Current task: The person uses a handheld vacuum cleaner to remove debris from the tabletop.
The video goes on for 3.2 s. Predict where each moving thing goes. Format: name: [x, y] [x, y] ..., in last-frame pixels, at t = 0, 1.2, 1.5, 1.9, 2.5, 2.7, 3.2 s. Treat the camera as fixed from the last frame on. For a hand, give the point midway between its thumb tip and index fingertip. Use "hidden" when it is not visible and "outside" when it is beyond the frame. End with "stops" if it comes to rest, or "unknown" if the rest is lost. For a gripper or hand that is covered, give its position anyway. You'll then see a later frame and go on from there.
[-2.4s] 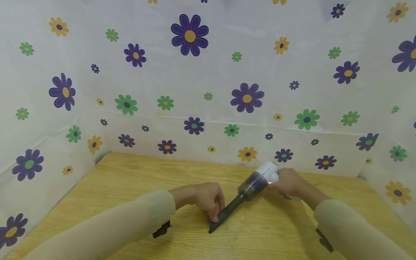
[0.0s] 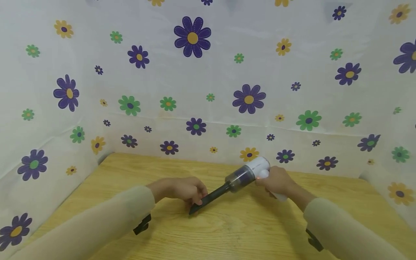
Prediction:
white handheld vacuum with black nozzle: [240, 178] [250, 179] [246, 182] [244, 184] [242, 183] stops
left hand: [198, 199] [200, 184] [196, 181] [195, 179] [193, 179] stops
right hand: [250, 179] [261, 188] [256, 193] [254, 195] stops

